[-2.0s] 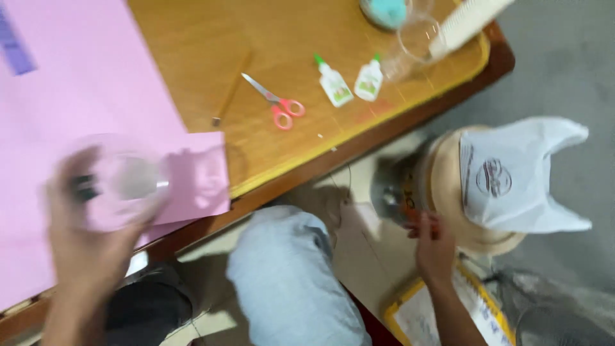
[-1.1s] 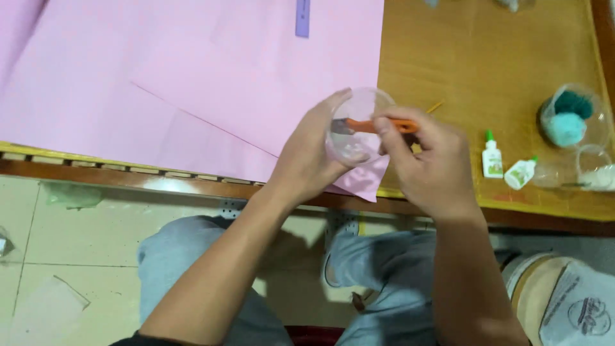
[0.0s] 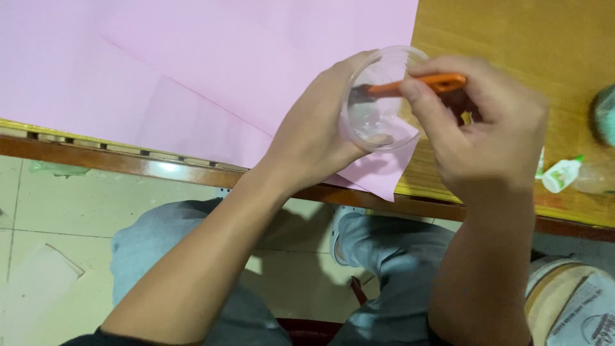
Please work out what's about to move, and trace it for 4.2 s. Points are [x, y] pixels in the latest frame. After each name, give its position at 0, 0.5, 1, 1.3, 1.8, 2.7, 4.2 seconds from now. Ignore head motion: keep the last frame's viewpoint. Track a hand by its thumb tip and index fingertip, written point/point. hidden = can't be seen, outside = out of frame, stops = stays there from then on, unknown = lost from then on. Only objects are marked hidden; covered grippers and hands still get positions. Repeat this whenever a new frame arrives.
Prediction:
clear plastic cup: [382, 100] [385, 107] [398, 104] [388, 106] [385, 109] [386, 113] [384, 108]
orange-handled paintbrush: [399, 88] [402, 81] [396, 99] [391, 111] [396, 112] [423, 138] [420, 103]
left hand: [393, 140]/[376, 53] [383, 132]/[376, 62] [399, 136]/[403, 60] [385, 139]/[380, 66] [390, 142]/[375, 66] stops
right hand: [410, 77]/[415, 73] [409, 78]/[401, 79] unknown

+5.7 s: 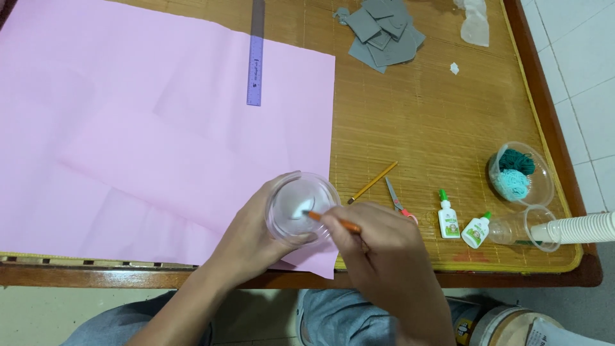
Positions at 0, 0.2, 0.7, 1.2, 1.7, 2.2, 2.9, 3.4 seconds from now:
orange-handled paintbrush: [329, 220] [332, 201] [316, 229] [299, 225] [321, 204] [331, 212] [327, 218] [316, 208]
left hand: [314, 236]/[297, 176] [319, 235]/[307, 180] [315, 235]/[300, 176] [315, 237]/[304, 181] [319, 244]/[307, 186] [315, 239]/[302, 184] [309, 235]/[295, 178] [312, 236]/[293, 177]
right hand: [328, 221]/[320, 221] [332, 201]/[330, 202] [324, 232]/[314, 228] [304, 237]/[300, 232] [326, 210]/[321, 206] [342, 211]/[337, 209] [339, 214]/[324, 209] [330, 207]/[322, 208]

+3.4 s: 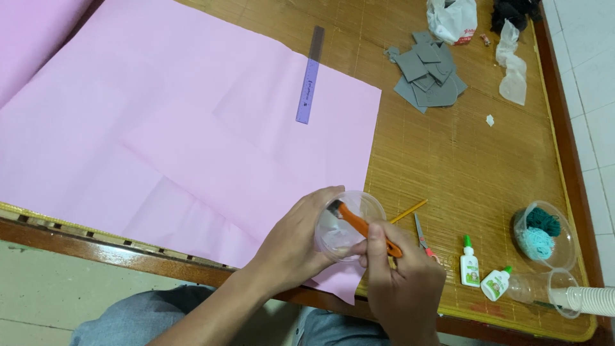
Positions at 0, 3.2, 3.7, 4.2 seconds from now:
clear plastic cup: [349, 226] hidden hidden [349, 253]
orange-handled paintbrush: [362, 227] hidden hidden [367, 239]

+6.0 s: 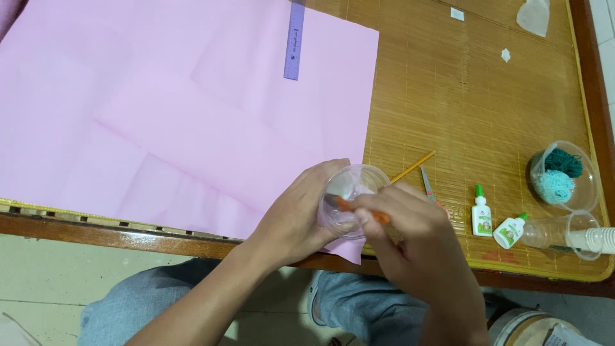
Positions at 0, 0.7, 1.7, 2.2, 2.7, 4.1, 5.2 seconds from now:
clear plastic cup: [354, 200] [345, 191] [327, 178] [322, 170] [323, 166] [337, 184] [342, 191]
orange-handled paintbrush: [352, 208] [367, 189] [358, 183] [396, 185] [384, 183] [358, 180] [361, 181]
left hand: [359, 226]/[348, 167] [344, 204]/[340, 153] [332, 194]/[315, 136] [334, 191]/[308, 129] [332, 189]/[307, 127] [343, 206]/[328, 145] [348, 212]/[337, 153]
right hand: [362, 211]/[352, 211] [377, 215]/[360, 197] [385, 199]/[374, 181] [445, 208]/[425, 190] [424, 208]/[407, 186] [368, 195]/[360, 178] [367, 192]/[356, 176]

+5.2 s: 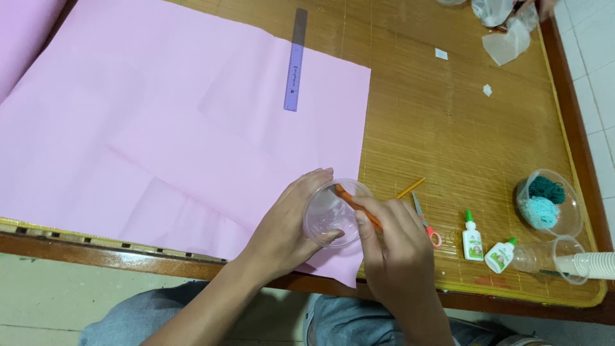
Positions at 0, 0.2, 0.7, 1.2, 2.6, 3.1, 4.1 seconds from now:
orange-handled paintbrush: [355, 204] [344, 214] [347, 211] [352, 207] [355, 210] [346, 213] [357, 208]
right hand: [360, 214]/[350, 200] [347, 228]/[337, 212] [352, 220]/[348, 206] [359, 211]/[352, 203] [356, 214]/[347, 210] [350, 222]/[341, 214] [360, 217]/[350, 207]

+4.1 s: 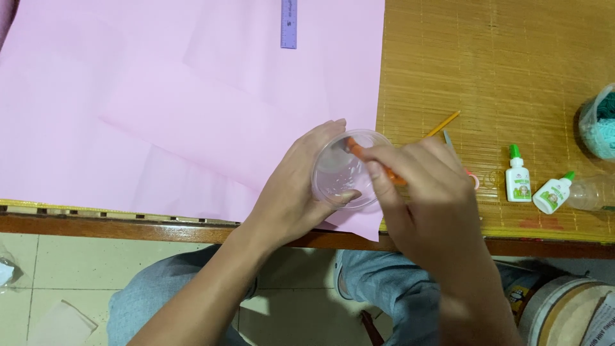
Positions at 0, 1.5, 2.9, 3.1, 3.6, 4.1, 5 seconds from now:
orange-handled paintbrush: [367, 158] [370, 165] [373, 166] [353, 169] [376, 163] [355, 188] [354, 175]
left hand: [357, 194]/[343, 130] [360, 195]/[344, 130] [362, 202]/[342, 134] [359, 195]/[345, 135] [363, 203]/[346, 137] stops
right hand: [371, 168]/[360, 157] [377, 168]/[365, 169] [381, 170]/[371, 169] [360, 182]/[347, 171] [385, 166]/[374, 166] [366, 193]/[351, 195] [364, 178]/[353, 177]

